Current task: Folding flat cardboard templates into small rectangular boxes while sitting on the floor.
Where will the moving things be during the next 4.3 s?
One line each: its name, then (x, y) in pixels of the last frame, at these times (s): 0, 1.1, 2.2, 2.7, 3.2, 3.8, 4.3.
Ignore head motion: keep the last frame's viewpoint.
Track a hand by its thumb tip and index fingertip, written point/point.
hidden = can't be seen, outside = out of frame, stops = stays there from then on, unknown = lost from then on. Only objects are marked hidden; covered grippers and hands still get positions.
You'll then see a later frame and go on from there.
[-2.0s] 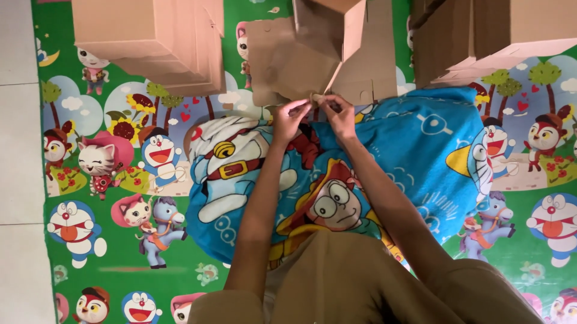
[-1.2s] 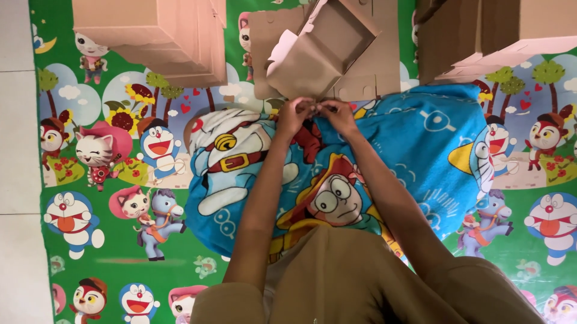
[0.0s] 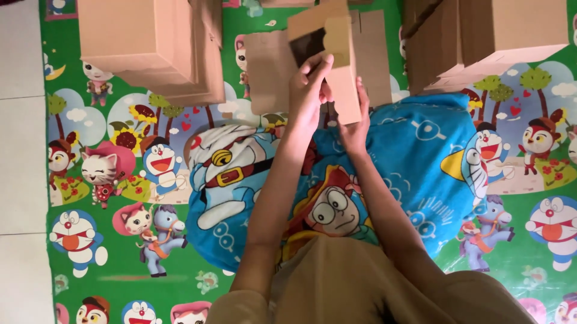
small brown cardboard box: (326, 56) (323, 63) (307, 74) (308, 75) (308, 65) (310, 65) (293, 78)
left hand: (328, 62)/(332, 58) (343, 80)/(342, 77) (343, 96)/(333, 85) (351, 99)/(335, 91) (339, 88)/(334, 92) (291, 44)/(285, 31) (259, 79)/(257, 60)
right hand: (330, 114)/(360, 84) (356, 92)/(360, 87) (339, 96)/(343, 93) (334, 96)/(338, 94) (333, 96)/(345, 80) (342, 82)/(358, 72) (320, 105)/(314, 88)

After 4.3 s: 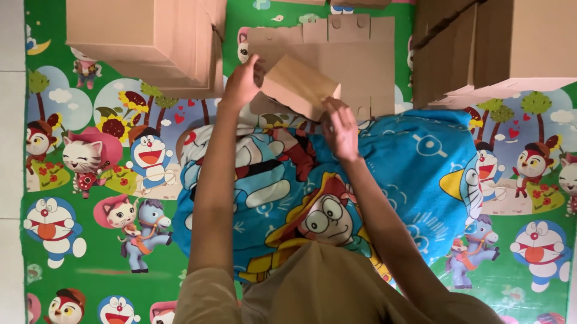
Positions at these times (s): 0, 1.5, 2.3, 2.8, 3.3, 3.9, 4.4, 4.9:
small brown cardboard box: (301, 86) (326, 91) (410, 48) outside stops
brown cardboard box template: (343, 65) (343, 65) (322, 74) (324, 76) (319, 77) (320, 83) (334, 90) (329, 82)
left hand: (265, 83)/(265, 63) (303, 100)/(298, 86) (309, 128)/(291, 88) (303, 120)/(287, 90) (270, 102)/(251, 91) (249, 104)/(248, 97) (246, 108)/(242, 102) (263, 104)/(263, 93)
right hand: (327, 118)/(324, 100) (346, 106)/(358, 96) unknown

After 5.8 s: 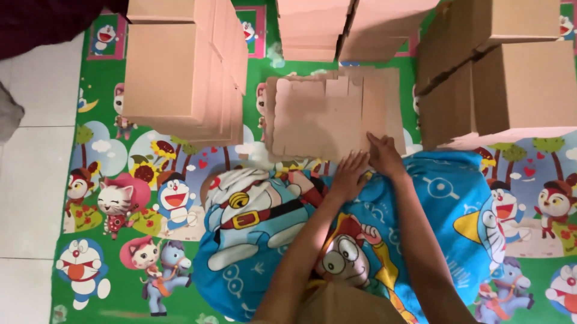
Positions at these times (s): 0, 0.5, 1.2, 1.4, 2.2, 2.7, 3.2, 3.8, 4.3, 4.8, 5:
brown cardboard box template: (329, 117) (325, 119) (325, 116) (321, 113) (319, 122) (318, 115) (315, 115) (336, 123) (331, 130) (327, 138) (328, 133)
left hand: (370, 179)/(370, 156) (368, 178)/(364, 155) (370, 178)/(358, 153) (359, 172)/(347, 154) (353, 179)/(328, 153) (349, 171)/(332, 153) (296, 135)/(285, 122) (297, 148)/(299, 130) (286, 124)/(294, 103) (287, 158)/(296, 146) (286, 158)/(289, 137)
right hand: (369, 164)/(368, 136) (366, 129)/(370, 90) (358, 137)/(369, 136) (330, 136)/(334, 116) (327, 132)/(320, 114) (318, 144)/(322, 125) (312, 113)/(329, 93) (372, 125)/(391, 97) (366, 166)/(374, 133) (356, 168)/(369, 141) (354, 164)/(363, 143)

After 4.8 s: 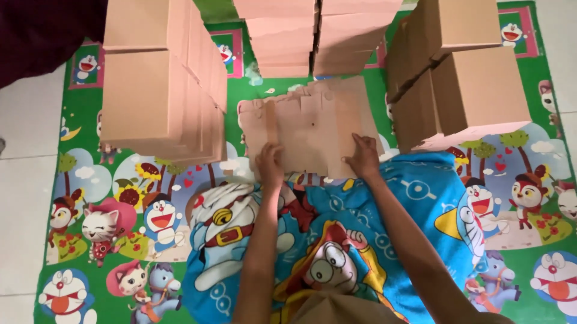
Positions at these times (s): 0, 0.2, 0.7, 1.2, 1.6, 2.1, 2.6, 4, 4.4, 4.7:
brown cardboard box template: (313, 135) (314, 130) (314, 129) (323, 128) (329, 128) (326, 132) (329, 131) (309, 133) (304, 127) (306, 125)
left hand: (276, 157)/(284, 146) (276, 157)/(276, 137) (278, 151)/(270, 148) (298, 147)/(292, 137) (335, 152)/(330, 135) (320, 144)/(326, 132) (332, 171)/(313, 135) (316, 168)/(301, 165) (317, 155)/(298, 141) (315, 150)/(304, 133)
right hand: (343, 162)/(353, 135) (340, 157)/(347, 137) (344, 156)/(347, 135) (342, 158)/(345, 140) (345, 160)/(346, 140) (341, 161)/(341, 146) (341, 159)/(342, 145) (361, 161)/(355, 152) (348, 170)/(342, 156) (353, 151)/(358, 151)

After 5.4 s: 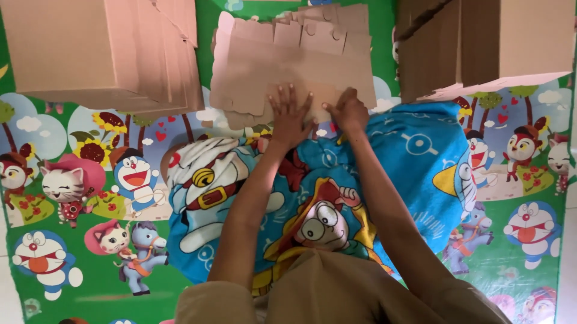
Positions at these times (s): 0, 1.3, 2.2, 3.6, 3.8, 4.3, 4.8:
brown cardboard box template: (292, 68) (301, 70) (299, 71) (294, 70) (294, 71) (291, 78) (296, 81)
left hand: (316, 120)/(313, 93) (244, 104)/(244, 100) (248, 102)/(244, 96) (322, 89)/(320, 69) (297, 63)/(298, 41) (295, 90)/(302, 64) (308, 99)/(299, 60)
right hand: (322, 105)/(345, 98) (279, 101)/(282, 95) (279, 81)/(278, 73) (328, 82)/(336, 54) (323, 91)/(330, 58) (332, 101)/(323, 65) (324, 110)/(312, 65)

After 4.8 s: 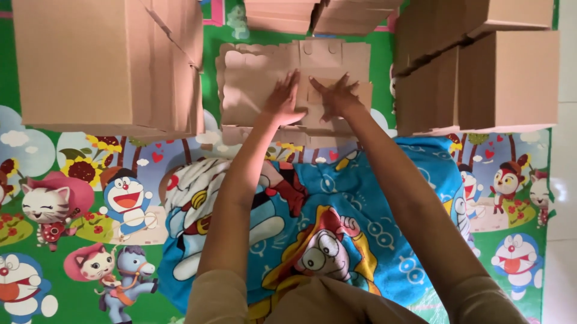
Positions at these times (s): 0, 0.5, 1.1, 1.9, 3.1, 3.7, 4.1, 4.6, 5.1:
brown cardboard box template: (296, 95) (301, 99) (302, 106) (305, 96) (294, 105) (298, 105) (294, 101) (299, 103) (297, 111)
left hand: (307, 113)/(299, 75) (279, 89)/(262, 58) (273, 115)/(262, 76) (342, 99)/(338, 85) (315, 141)/(319, 133) (314, 142)/(319, 131) (312, 136)/(309, 129) (322, 144)/(313, 129) (324, 148)/(322, 140)
right hand: (322, 125)/(312, 80) (323, 125)/(311, 83) (327, 120)/(310, 83) (348, 133)/(345, 135) (323, 140)/(326, 138) (320, 139)/(326, 143) (325, 141)/(327, 138) (322, 142)/(323, 140) (326, 141)/(329, 141)

